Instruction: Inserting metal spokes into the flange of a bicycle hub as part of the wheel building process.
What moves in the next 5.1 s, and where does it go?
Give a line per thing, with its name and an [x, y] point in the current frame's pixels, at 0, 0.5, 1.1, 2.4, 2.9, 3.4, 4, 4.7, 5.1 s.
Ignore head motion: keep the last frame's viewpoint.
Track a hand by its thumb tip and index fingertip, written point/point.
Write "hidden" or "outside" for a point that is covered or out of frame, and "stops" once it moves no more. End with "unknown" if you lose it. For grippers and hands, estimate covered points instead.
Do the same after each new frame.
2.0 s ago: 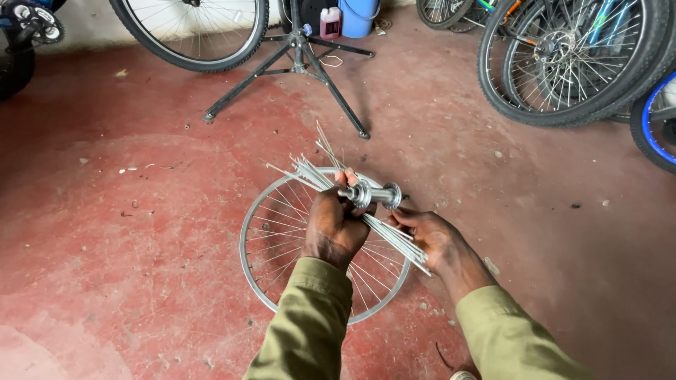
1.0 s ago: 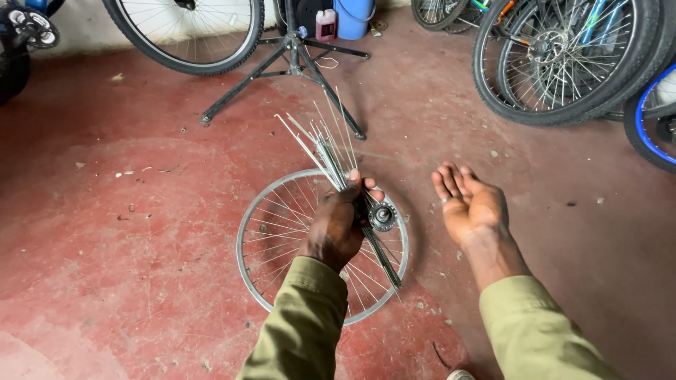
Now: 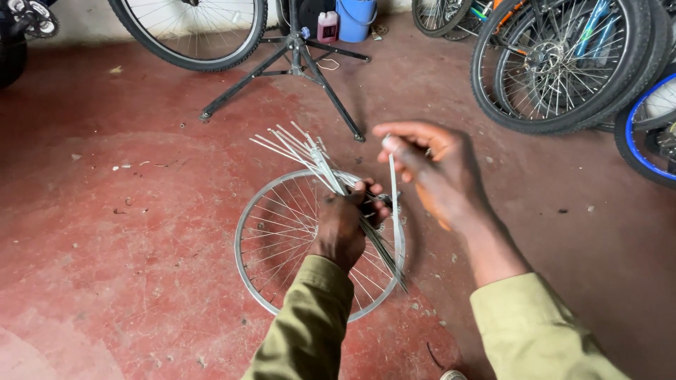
silver bicycle hub: [378, 205] [387, 222] [389, 224] [371, 197] [361, 198] [387, 223] [387, 236] [386, 232] [389, 239]
bundle of metal spokes: [351, 207] [366, 221] [350, 224] [341, 202] [328, 206] [355, 211] [358, 227] [332, 233] [290, 249]
single metal spoke: [395, 206] [369, 207] hidden hidden hidden hidden hidden hidden hidden
single metal spoke: hidden hidden hidden [320, 182] [373, 174] [392, 151] [355, 188] hidden hidden
left hand: [362, 184]/[374, 182] [378, 181]/[394, 188] [334, 173]/[374, 191] [343, 178]/[347, 174] [331, 180]/[336, 180] [368, 191]/[373, 194] [364, 203]/[375, 205] [309, 191]/[346, 203] [286, 216]/[298, 225]
right hand: [386, 142]/[381, 129] [408, 175]/[405, 185] [394, 199]/[399, 195] [371, 191]/[365, 179] [384, 163]/[379, 151] [393, 134]/[391, 119] [370, 192]/[372, 195] [376, 207]/[376, 216] [395, 214]/[387, 219]

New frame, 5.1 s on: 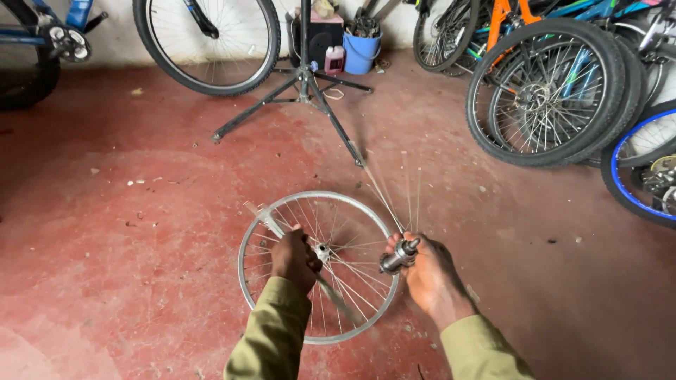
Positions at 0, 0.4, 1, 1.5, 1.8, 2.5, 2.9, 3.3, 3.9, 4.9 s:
silver bicycle hub: [399, 256] [383, 268] [388, 265] [409, 220] [413, 220] [400, 217] [392, 210] [391, 214] [387, 221] [375, 209]
bundle of metal spokes: [301, 261] [354, 288] [366, 275] [383, 227] [385, 227] [373, 222] [369, 222] [367, 226] [363, 237] [355, 238]
single metal spoke: hidden hidden hidden hidden [430, 156] [455, 178] [487, 136] [442, 134] [408, 141] hidden
left hand: [298, 227]/[309, 237] [372, 249]/[379, 263] [387, 250]/[384, 261] [419, 203]/[410, 214] [416, 202]/[411, 208] [396, 192]/[391, 199] [384, 188]/[386, 188] [382, 193]/[384, 200] [372, 202]/[375, 209] [354, 187]/[367, 193]
right hand: [406, 231]/[398, 236] [392, 257]/[387, 248] [391, 245]/[392, 233] [411, 186]/[410, 194] [416, 183]/[419, 188] [425, 185]/[429, 193] [419, 177]/[422, 178] [398, 192]/[390, 188] [395, 203]/[382, 197] [485, 214]/[474, 205]

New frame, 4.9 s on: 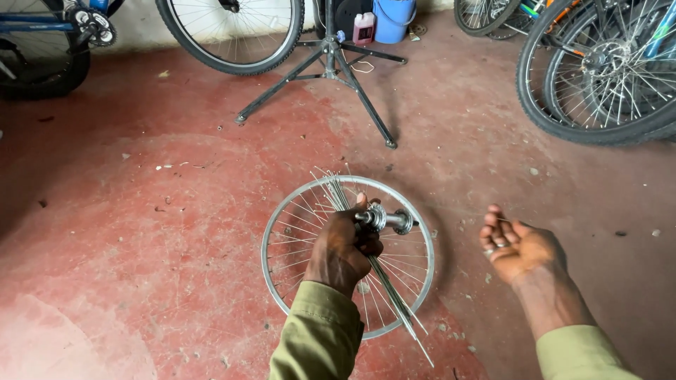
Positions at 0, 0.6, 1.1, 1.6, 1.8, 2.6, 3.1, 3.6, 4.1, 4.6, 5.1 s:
silver bicycle hub: [388, 220] [406, 253] [428, 269] [426, 263] [425, 254] [418, 237] [419, 231] [426, 227] [414, 213] [404, 209] [402, 217]
bundle of metal spokes: [365, 251] [380, 250] [401, 265] [398, 263] [396, 254] [386, 242] [390, 240] [389, 243] [394, 241] [388, 239] [391, 246]
single metal spoke: hidden [469, 203] [430, 252] [416, 247] [410, 232] hidden hidden hidden hidden hidden hidden
single metal spoke: hidden hidden hidden hidden hidden hidden [481, 163] [476, 181] [471, 197] [466, 211] [452, 241]
left hand: [364, 195]/[379, 202] [408, 217]/[411, 227] [426, 234]/[431, 245] [414, 230]/[424, 237] [409, 223]/[417, 235] [410, 210]/[407, 215] [415, 205]/[419, 211] [413, 206]/[410, 218] [423, 207]/[416, 217] [400, 200]/[399, 207] [403, 204]/[400, 213]
right hand: [513, 225]/[501, 215] [498, 148]/[478, 137] [428, 195]/[416, 188] [417, 201]/[416, 194] [415, 206]/[417, 204] [410, 212]/[414, 200] [428, 190]/[428, 200] [467, 186]/[451, 193] [456, 179]/[451, 190] [454, 198]/[441, 204] [418, 204]/[429, 233]

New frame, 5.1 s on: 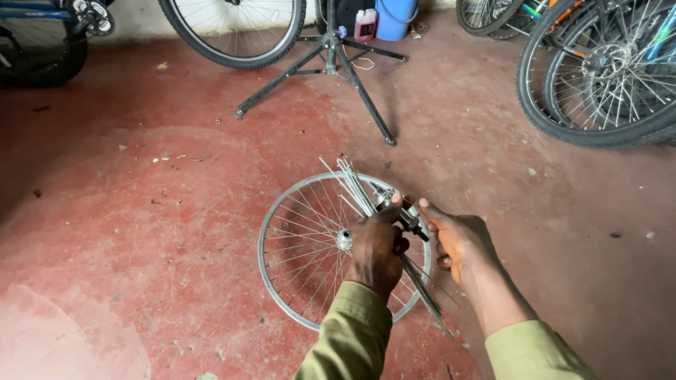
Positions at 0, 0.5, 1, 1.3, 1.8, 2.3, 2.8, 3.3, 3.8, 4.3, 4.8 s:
silver bicycle hub: [400, 211] [402, 223] [410, 240] [411, 236] [399, 234] [392, 220] [392, 214] [389, 211] [381, 203] [362, 195] [374, 203]
bundle of metal spokes: [389, 241] [379, 246] [383, 240] [384, 243] [378, 239] [372, 245] [373, 238] [368, 233] [377, 242] [368, 229] [368, 234]
single metal spoke: [450, 237] [433, 271] [430, 220] [427, 239] [452, 228] [474, 219] [430, 229] [454, 204] [420, 196] [440, 234] [439, 213]
single metal spoke: hidden hidden hidden hidden hidden hidden hidden hidden [453, 194] [430, 196] [375, 189]
left hand: [402, 198]/[399, 208] [422, 208]/[407, 225] [436, 227]/[424, 244] [424, 224]/[418, 241] [422, 209]/[420, 230] [403, 195]/[412, 216] [399, 185]/[411, 204] [396, 190]/[400, 204] [374, 194]/[380, 205] [369, 189]/[375, 179] [381, 196]/[383, 201]
right hand: [417, 199]/[427, 228] [402, 190]/[405, 195] [435, 184]/[436, 195] [424, 186]/[419, 202] [446, 184]/[442, 190] [486, 193]/[479, 194] [411, 199]/[405, 213] [432, 183]/[430, 192] [397, 201]/[396, 183] [479, 184]/[465, 190] [419, 214]/[420, 229]

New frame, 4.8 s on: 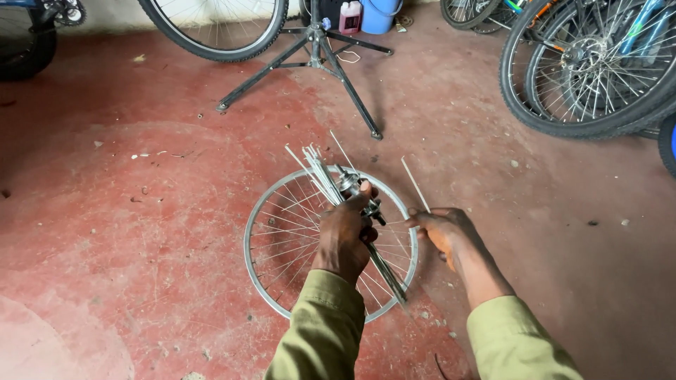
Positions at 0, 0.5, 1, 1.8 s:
silver bicycle hub: [360, 195] [386, 221] [401, 244] [405, 229]
bundle of metal spokes: [355, 227] [365, 234] [380, 233] [378, 240]
single metal spoke: [425, 205] [411, 200] [490, 204] [516, 187]
single metal spoke: [361, 182] [397, 234] [437, 291] [526, 183]
left hand: [367, 188]/[369, 193] [406, 218]/[396, 225] [418, 244]/[409, 248] [416, 213]/[418, 227]
right hand: [405, 206]/[406, 221] [398, 181]/[397, 196] [489, 192]/[475, 196] [497, 197]/[493, 176]

